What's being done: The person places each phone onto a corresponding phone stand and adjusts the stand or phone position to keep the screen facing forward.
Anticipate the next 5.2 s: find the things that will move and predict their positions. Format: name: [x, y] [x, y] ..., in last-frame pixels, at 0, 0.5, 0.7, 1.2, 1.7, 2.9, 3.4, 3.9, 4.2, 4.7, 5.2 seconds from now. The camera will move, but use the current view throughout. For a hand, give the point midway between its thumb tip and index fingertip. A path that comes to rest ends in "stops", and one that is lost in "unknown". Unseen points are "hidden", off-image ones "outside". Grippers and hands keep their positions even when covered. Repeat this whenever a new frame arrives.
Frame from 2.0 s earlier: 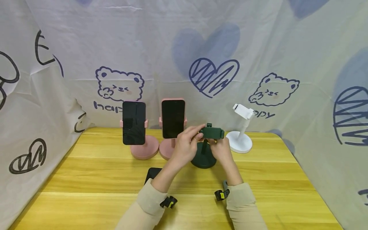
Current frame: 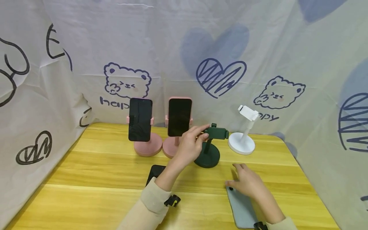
phone in light blue case: [241, 206] [242, 205] [241, 206] [238, 200] [233, 179] [262, 146] hidden [258, 149] [249, 142] [245, 141] [237, 147]
dark green phone stand: [208, 147] [209, 147] [208, 148] [208, 148] [208, 148] [219, 150] stops
left hand: [207, 129] [207, 129] [207, 129] [207, 129] [207, 129] [207, 126] [218, 140] [216, 137] [209, 130] [208, 128] [206, 129]
right hand: [225, 170] [227, 183] [226, 186] [224, 179] [225, 158] [231, 139] [220, 144] [221, 143] [219, 143] [217, 145] [215, 151]

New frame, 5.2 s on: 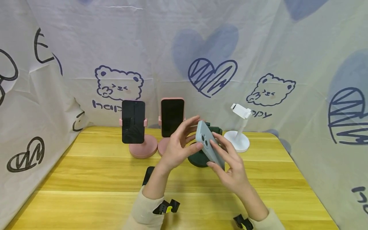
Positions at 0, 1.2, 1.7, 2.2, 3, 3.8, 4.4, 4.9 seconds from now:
phone in light blue case: [210, 146] [210, 141] [215, 140] [215, 141] [218, 144] [223, 141] [227, 127] [228, 111]
dark green phone stand: [200, 155] [200, 155] [200, 155] [200, 155] [200, 155] [204, 144] stops
left hand: [198, 129] [206, 132] [205, 130] [202, 135] [205, 135] [201, 129] stops
right hand: [207, 150] [210, 149] [213, 147] [214, 146] [218, 145] [225, 142] [228, 130] [228, 114]

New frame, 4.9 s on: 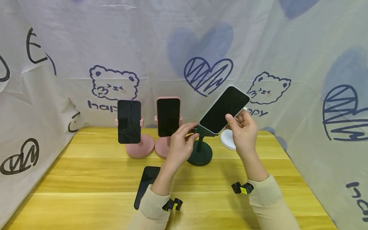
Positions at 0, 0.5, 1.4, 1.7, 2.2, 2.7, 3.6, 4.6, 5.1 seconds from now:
phone in light blue case: [224, 110] [219, 107] [216, 111] [216, 111] [216, 112] [216, 112] [212, 113] [207, 113] [206, 113]
right hand: [224, 113] [219, 109] [215, 114] [215, 114] [215, 114] [215, 115] [212, 116] [209, 109] [211, 101]

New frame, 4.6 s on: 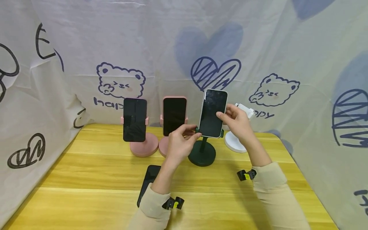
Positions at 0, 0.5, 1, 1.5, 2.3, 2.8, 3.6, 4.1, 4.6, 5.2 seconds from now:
phone in light blue case: [213, 113] [212, 113] [213, 114] [213, 114] [212, 116] [212, 117] [211, 121] [212, 122] [211, 124] [210, 127]
dark green phone stand: [204, 145] [204, 145] [204, 146] [204, 146] [204, 146] [203, 146] [203, 148] [204, 148] [203, 151] [203, 153]
right hand: [215, 110] [218, 102] [218, 103] [218, 104] [217, 106] [217, 107] [215, 111] [215, 112] [215, 115] [216, 118]

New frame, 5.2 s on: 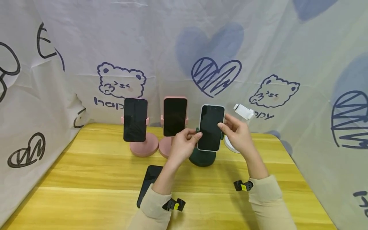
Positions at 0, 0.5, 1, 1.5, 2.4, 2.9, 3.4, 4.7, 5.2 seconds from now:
white phone stand: [241, 120] [241, 120] [241, 120] [243, 131] [241, 133] [241, 142] [236, 153] [239, 153] [242, 153]
left hand: [198, 132] [198, 131] [198, 131] [198, 131] [198, 131] [198, 131] [198, 131] [222, 128] [235, 130]
right hand: [217, 118] [225, 117] [247, 118] [245, 118] [243, 118] [242, 127] [239, 136] stops

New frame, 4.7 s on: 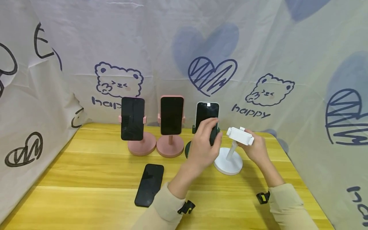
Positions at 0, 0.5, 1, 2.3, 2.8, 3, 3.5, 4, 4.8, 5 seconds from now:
black phone: [149, 185] [149, 185] [149, 185] [149, 185] [149, 185] [149, 185] [149, 185] [152, 185] [156, 178] [160, 174]
left hand: [218, 126] [231, 128] [232, 130] [230, 139] [197, 143] [183, 147] [162, 162] [158, 172] [159, 166] [162, 162]
right hand: [236, 135] [237, 136] [249, 131] stops

